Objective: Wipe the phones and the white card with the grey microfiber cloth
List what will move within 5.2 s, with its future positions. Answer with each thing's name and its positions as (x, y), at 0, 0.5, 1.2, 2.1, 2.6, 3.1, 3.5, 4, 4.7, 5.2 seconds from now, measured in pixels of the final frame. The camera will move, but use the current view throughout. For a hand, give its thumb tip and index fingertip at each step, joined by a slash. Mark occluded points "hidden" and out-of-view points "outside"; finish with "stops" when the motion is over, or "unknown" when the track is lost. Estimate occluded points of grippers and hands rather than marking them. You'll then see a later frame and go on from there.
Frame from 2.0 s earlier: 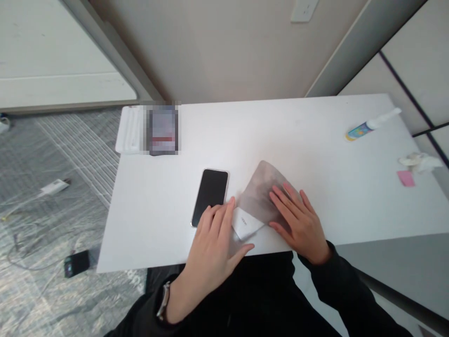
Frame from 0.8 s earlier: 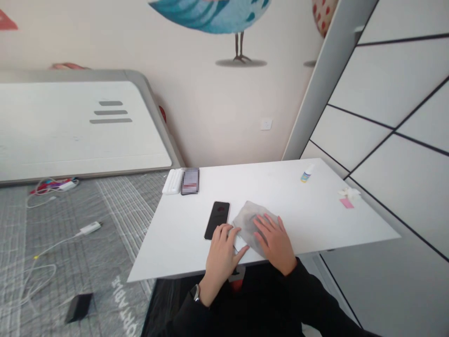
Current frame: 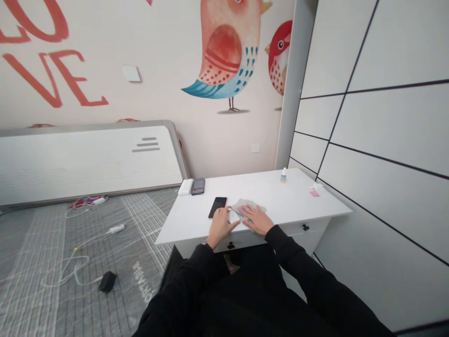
white-backed smartphone: (239, 216) (240, 217) (240, 214) (241, 210) (239, 211) (241, 208) stops
right hand: (243, 221)/(242, 212) (255, 231)/(255, 222) (248, 278)/(246, 269) (250, 210)/(247, 206) (242, 217)/(239, 206) (248, 210)/(247, 200) (248, 211)/(246, 198) (238, 226)/(233, 212) (237, 226)/(235, 211) (234, 224)/(233, 209)

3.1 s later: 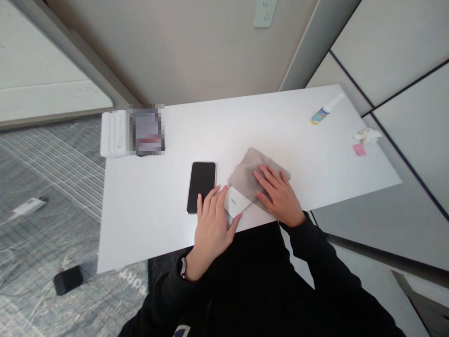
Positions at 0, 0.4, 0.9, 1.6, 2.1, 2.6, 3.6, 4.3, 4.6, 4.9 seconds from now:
grey microfiber cloth: (257, 177) (258, 179) (246, 196) (245, 192) (243, 191) (246, 185) (265, 180) (245, 192) (248, 193) (261, 189)
left hand: (239, 213)/(227, 188) (240, 214)/(228, 189) (241, 214)/(224, 187) (239, 212)/(227, 187) (238, 212)/(223, 185) (238, 212)/(221, 184) (240, 213)/(223, 185) (238, 211)/(221, 186) (238, 212)/(225, 193) (241, 219)/(232, 206)
right hand: (257, 192)/(253, 171) (257, 194)/(255, 171) (244, 229)/(233, 201) (242, 227)/(235, 198) (237, 226)/(231, 196) (236, 221)/(231, 191) (256, 206)/(258, 178) (241, 219)/(236, 188) (243, 226)/(238, 192) (259, 211)/(263, 181)

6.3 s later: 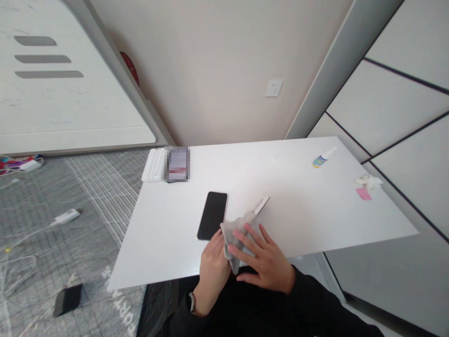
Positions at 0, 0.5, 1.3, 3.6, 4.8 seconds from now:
grey microfiber cloth: (240, 240) (245, 230) (251, 230) (252, 240) (265, 233)
white-backed smartphone: (251, 219) (248, 217) (257, 218) hidden (268, 232)
right hand: (242, 263)/(234, 236) (245, 249)/(244, 220) (237, 284)/(241, 238) (242, 255)/(241, 236) (260, 232)/(256, 209)

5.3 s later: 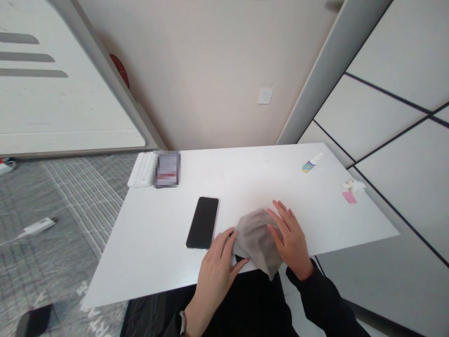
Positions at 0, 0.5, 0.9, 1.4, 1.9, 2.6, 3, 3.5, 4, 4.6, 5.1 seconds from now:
grey microfiber cloth: (258, 241) (268, 225) (256, 224) (251, 237) (265, 240) (241, 235) (254, 230) (240, 239) (252, 231) (244, 245) (247, 242)
white-backed smartphone: (253, 246) (254, 238) (253, 237) (256, 233) (246, 233) (243, 229) (244, 234) (249, 228) (242, 232) (248, 229) (249, 227)
left hand: (244, 256)/(239, 233) (242, 254)/(232, 226) (242, 253)/(230, 226) (240, 253)/(229, 226) (231, 248)/(239, 236) (251, 262)/(235, 225) (236, 256)/(226, 230) (236, 260)/(226, 229) (235, 259)/(225, 229) (235, 257)/(226, 229) (233, 257)/(231, 231)
right hand: (269, 228)/(264, 209) (239, 266)/(245, 221) (233, 267)/(239, 222) (247, 254)/(232, 232) (266, 244)/(262, 230) (246, 240)/(237, 219) (250, 233)/(249, 210) (240, 266)/(236, 236) (242, 259)/(241, 224) (248, 271)/(245, 232) (240, 279)/(243, 235)

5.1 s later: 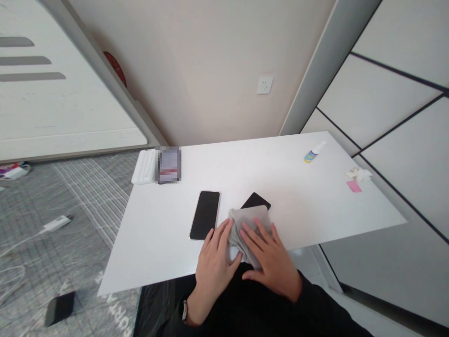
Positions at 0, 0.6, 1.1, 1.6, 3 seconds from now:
grey microfiber cloth: (249, 233) (248, 229) (251, 229) (251, 229) (244, 226)
left hand: (235, 248)/(232, 223) (234, 249)/(239, 226) (235, 250)/(241, 229) (234, 249)/(232, 223) (238, 247)/(230, 222)
right hand: (242, 268)/(244, 227) (255, 242)/(251, 244) unknown

